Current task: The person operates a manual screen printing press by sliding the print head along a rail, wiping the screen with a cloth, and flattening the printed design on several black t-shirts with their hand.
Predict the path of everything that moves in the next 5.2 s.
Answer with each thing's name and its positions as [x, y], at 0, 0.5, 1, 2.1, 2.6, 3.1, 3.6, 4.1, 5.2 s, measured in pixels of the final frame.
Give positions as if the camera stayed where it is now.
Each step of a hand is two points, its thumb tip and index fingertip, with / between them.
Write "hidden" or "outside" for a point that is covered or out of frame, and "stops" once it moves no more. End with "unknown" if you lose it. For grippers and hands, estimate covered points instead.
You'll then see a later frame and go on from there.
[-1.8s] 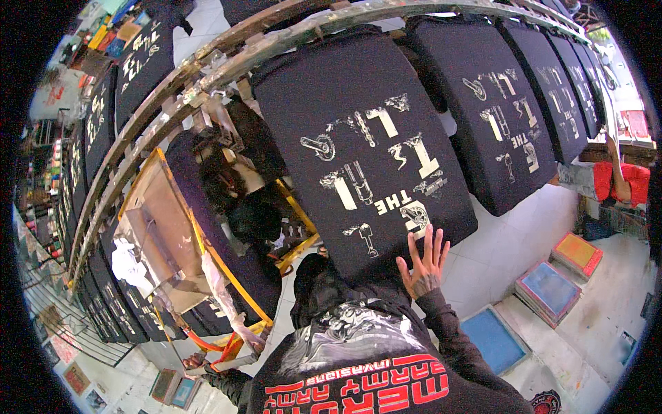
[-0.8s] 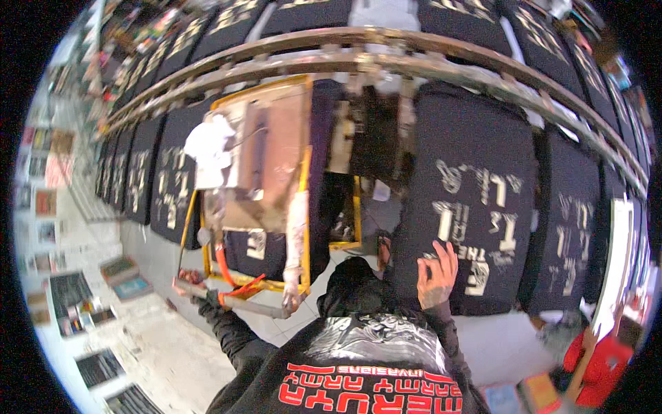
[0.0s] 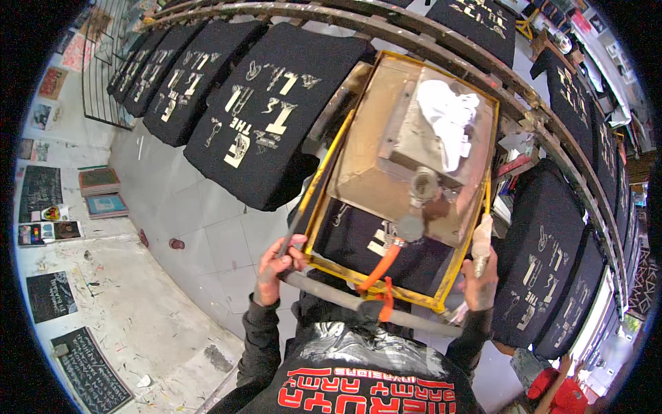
yellow-framed metal flash dryer: [414, 171] [406, 162] [405, 161] [390, 179] [378, 172] [399, 168] [398, 167] [394, 164] [390, 161]
crumpled white cloth: [447, 119] [447, 119] [447, 119] [447, 119] [447, 119] [447, 119] [447, 119] [447, 119] [451, 168]
left hand: [286, 259]/[301, 240] [288, 249]/[301, 237] [282, 247]/[301, 235] [242, 257]/[257, 267] [216, 234]/[233, 226] [231, 202]/[250, 197] [233, 201]/[252, 195] [234, 198]/[257, 196] [236, 200]/[262, 199]
right hand: [470, 260]/[487, 243] [472, 268]/[479, 260] [468, 267]/[475, 261] [442, 267]/[452, 253] [408, 271]/[425, 264] [412, 293]/[429, 279] [410, 285]/[428, 277] [413, 281]/[430, 284] [467, 215]/[486, 188]

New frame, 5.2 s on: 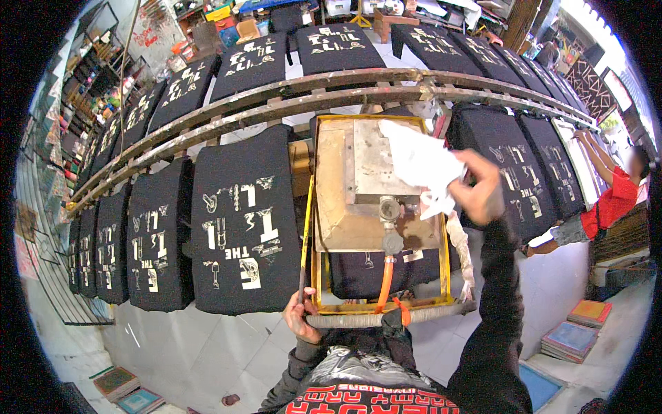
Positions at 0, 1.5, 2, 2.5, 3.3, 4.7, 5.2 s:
yellow-framed metal flash dryer: [378, 195] [379, 201] [386, 198] [389, 197] [405, 222] [395, 232] [404, 224]
crumpled white cloth: [424, 166] [439, 184] stops
left hand: [294, 306]/[310, 292] [291, 304]/[304, 286] [263, 304]/[278, 285] [256, 301]/[272, 282] [312, 348]/[323, 330] [264, 298]/[291, 287] [261, 256]/[289, 254]
right hand: [453, 181]/[450, 159] [425, 171]/[420, 153] [449, 279]/[446, 270] [440, 281]/[439, 267] [470, 293]/[466, 275] [436, 352]/[440, 332] [419, 348]/[427, 329]

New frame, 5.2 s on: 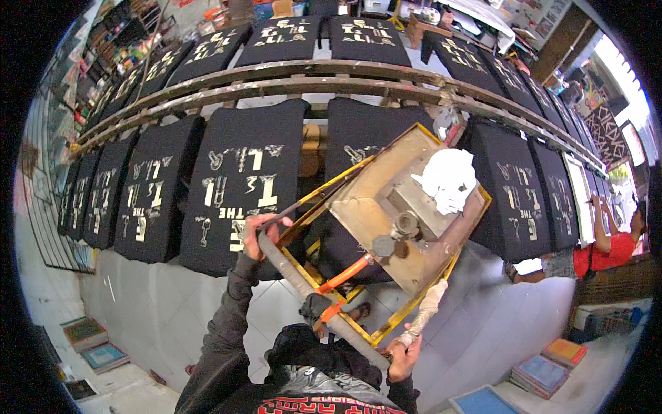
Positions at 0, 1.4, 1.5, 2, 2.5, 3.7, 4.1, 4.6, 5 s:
left hand: [257, 215]/[286, 220] [257, 220]/[285, 232] stops
right hand: [398, 343]/[409, 326] [408, 333]/[414, 328] stops

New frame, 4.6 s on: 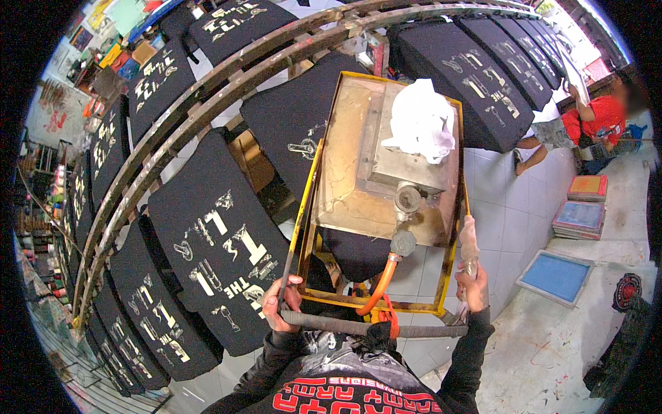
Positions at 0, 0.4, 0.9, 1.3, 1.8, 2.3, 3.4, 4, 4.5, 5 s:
yellow-framed metal flash dryer: [388, 178] [386, 179] [385, 178] [386, 179] [385, 190] [352, 199] [303, 179] [282, 202] [285, 207] [288, 210]
left hand: [268, 297]/[296, 277] [267, 298]/[296, 279] [267, 298]/[295, 278] [268, 299]/[296, 278] [281, 314]/[289, 292] [284, 353]/[287, 334] [283, 371]/[280, 357] [279, 376]/[276, 365] [283, 377]/[283, 365] [285, 375]/[282, 363]
right hand: [459, 276]/[462, 267] [459, 277]/[462, 268] [459, 277]/[461, 268] [460, 276]/[463, 267] [461, 268]/[463, 262] [443, 259]/[442, 248] [416, 229]/[409, 208] [381, 142]/[372, 117] [367, 145]/[357, 116] [376, 133]/[363, 111]

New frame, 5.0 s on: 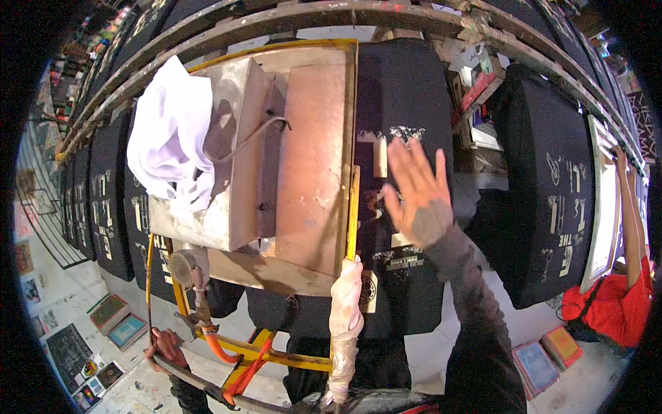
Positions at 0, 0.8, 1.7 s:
yellow-framed metal flash dryer: [253, 188] [248, 173] [251, 176]
right hand: [389, 188]/[396, 147] [396, 264]/[408, 224] [447, 282]/[444, 277]

